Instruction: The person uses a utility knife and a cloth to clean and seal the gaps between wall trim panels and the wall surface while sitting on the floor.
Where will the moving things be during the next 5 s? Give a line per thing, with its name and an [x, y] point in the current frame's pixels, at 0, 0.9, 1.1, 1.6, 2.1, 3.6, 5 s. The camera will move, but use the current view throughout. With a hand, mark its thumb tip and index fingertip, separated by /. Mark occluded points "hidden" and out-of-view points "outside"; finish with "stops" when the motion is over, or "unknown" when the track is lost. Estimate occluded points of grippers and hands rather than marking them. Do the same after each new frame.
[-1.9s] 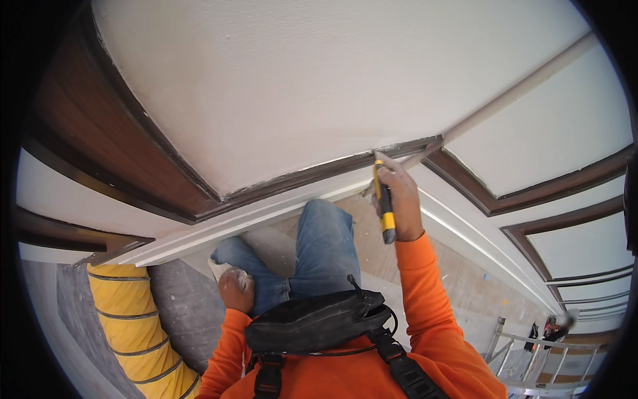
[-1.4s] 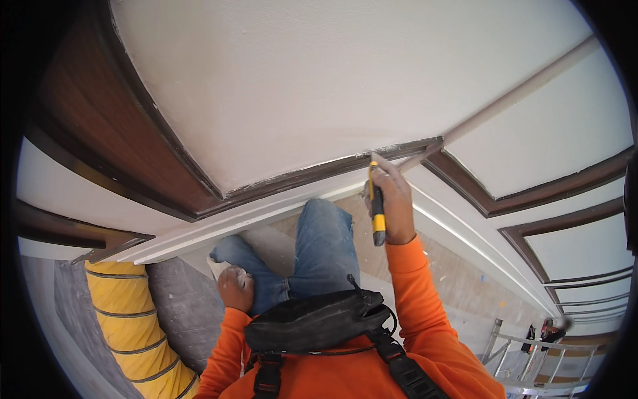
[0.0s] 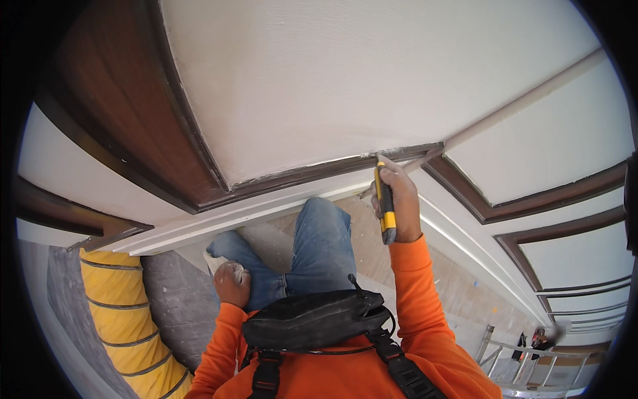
yellow and black utility knife: [385, 200] [374, 204] [382, 201] [376, 202] [375, 203] [344, 214] [345, 215]
right hand: [386, 170]/[375, 159] [376, 174]/[368, 159] [380, 173]/[372, 159] [378, 173]/[369, 159] [377, 172]/[368, 159] [345, 181]/[336, 167] [343, 182]/[333, 169]

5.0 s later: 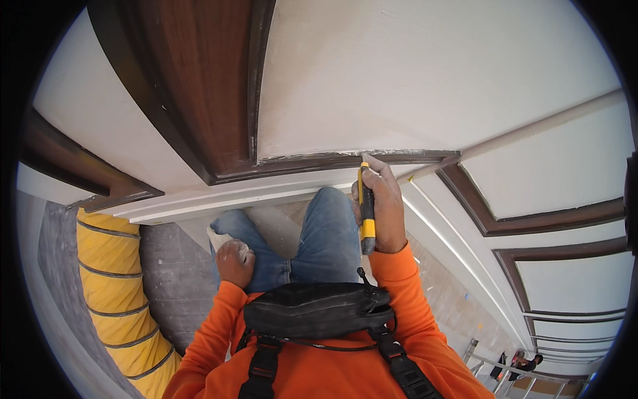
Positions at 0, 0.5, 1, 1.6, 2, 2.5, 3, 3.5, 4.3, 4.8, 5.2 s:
yellow and black utility knife: [367, 206] [366, 204] [369, 203] [354, 208] [353, 209] [340, 211] [337, 209] [345, 208] [295, 234] [308, 220] [266, 245]
crumpled white cloth: [224, 242] [224, 242] [224, 242] [225, 242] [224, 242] [224, 242] [224, 241] [223, 241] [266, 246] [304, 259] [419, 191]
left hand: [249, 253]/[242, 246] [250, 252]/[242, 247] [250, 252]/[242, 246] [250, 252]/[242, 246] [249, 252]/[242, 246] [250, 252]/[242, 246] [251, 252]/[242, 246] [249, 251]/[241, 245] [291, 242]/[292, 235] [311, 230]/[314, 226] [271, 252]/[274, 243]
right hand: [371, 173]/[361, 160] [370, 171]/[361, 157] [375, 170]/[367, 157] [362, 173]/[355, 158] [358, 174]/[352, 158] [344, 175]/[338, 161] [345, 174]/[340, 158] [351, 173]/[345, 160] [292, 223]/[300, 207] [319, 227]/[292, 228] [439, 190]/[438, 180]

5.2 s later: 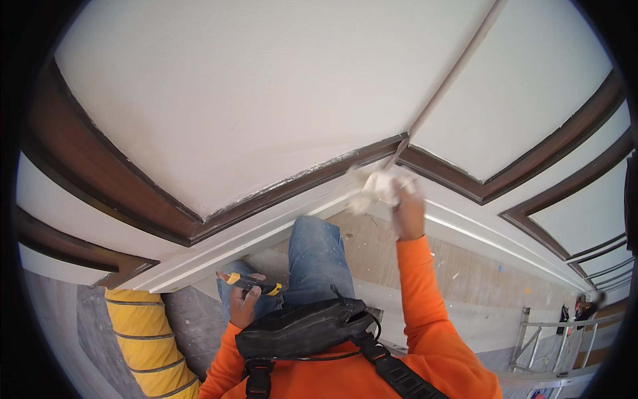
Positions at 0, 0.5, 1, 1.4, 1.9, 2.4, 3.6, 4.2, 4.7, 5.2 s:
yellow and black utility knife: [250, 283] [237, 298] [208, 328] [206, 323] [203, 321] [201, 318] [195, 318] [195, 312] [195, 316] [234, 299]
crumpled white cloth: [379, 190] [394, 143] [249, 255] [257, 213] [244, 204] [387, 223] [320, 194] [398, 153] [321, 233] [271, 282]
left hand: [256, 288]/[259, 281] [242, 302]/[245, 298] [208, 326]/[212, 325] [207, 322]/[209, 320] [203, 320]/[205, 318] [200, 319]/[203, 318] [197, 314]/[199, 315] [194, 311]/[195, 311] [195, 316]/[197, 316] [228, 296]/[237, 290]
right hand: [398, 180]/[396, 171] [384, 148]/[387, 140] [260, 238]/[250, 225] [264, 217]/[265, 211] [256, 217]/[245, 212] [398, 222]/[400, 222] [322, 183]/[324, 165] [384, 158]/[406, 137] [328, 233]/[332, 221] [275, 273]/[272, 277]

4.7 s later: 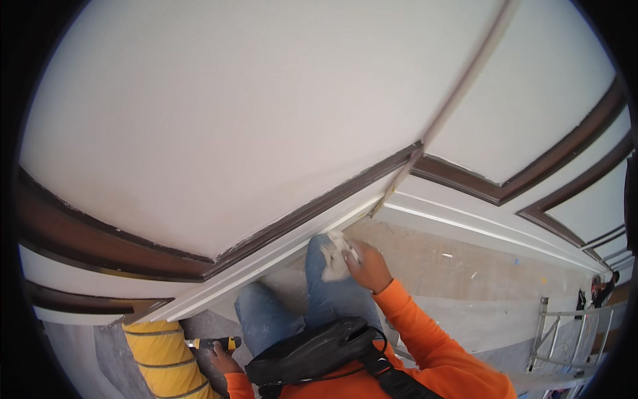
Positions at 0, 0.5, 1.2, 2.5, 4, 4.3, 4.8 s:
yellow and black utility knife: [214, 343] [253, 328] [292, 301] [297, 297] [253, 299] [253, 300] [248, 301]
crumpled white cloth: [337, 256] [289, 309] [291, 320] [242, 327] [266, 323] stops
left hand: [214, 344]/[216, 343] [247, 326]/[255, 318] [298, 320]/[291, 311] [235, 321]/[242, 324] [271, 324]/[272, 330] stops
right hand: [344, 255]/[347, 242] [293, 301]/[290, 303] [276, 296]/[274, 284] [272, 285]/[274, 291] [229, 273]/[223, 269] [228, 274]/[223, 269] [224, 274]/[220, 272]

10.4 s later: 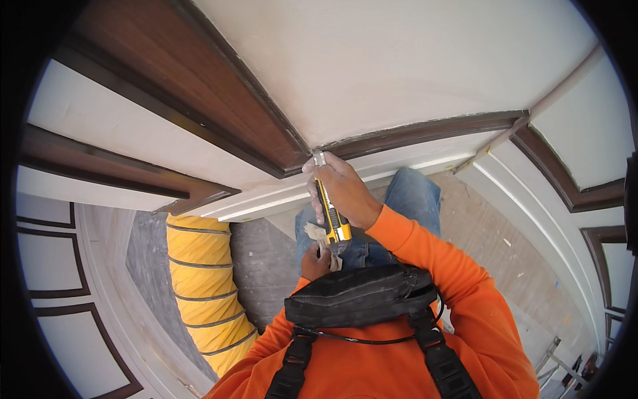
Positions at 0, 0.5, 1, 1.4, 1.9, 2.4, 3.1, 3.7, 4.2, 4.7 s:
yellow and black utility knife: [330, 203] [329, 204] [386, 221] [423, 228] [379, 233] [489, 188] [524, 141] [526, 144] [524, 153] [516, 143]
crumpled white cloth: [320, 240] [319, 241] [322, 226] [321, 213] [350, 212] [323, 215] [325, 246] [317, 245] [308, 240] [244, 221]
left hand: [327, 247]/[325, 250] [327, 246]/[325, 251] [320, 221]/[321, 224] [321, 203]/[320, 203] [350, 209]/[349, 208] [313, 199]/[316, 198] [320, 234]/[322, 240] [310, 234]/[313, 237] [294, 230]/[296, 232] [236, 219]/[234, 215]
right hand: [312, 170]/[307, 173] [311, 170]/[304, 173] [377, 187]/[373, 191] [423, 200]/[417, 199] [367, 222]/[358, 220] [498, 172]/[485, 172] [521, 133]/[525, 130] [527, 134]/[525, 131] [523, 135]/[526, 134] [521, 122]/[523, 126]

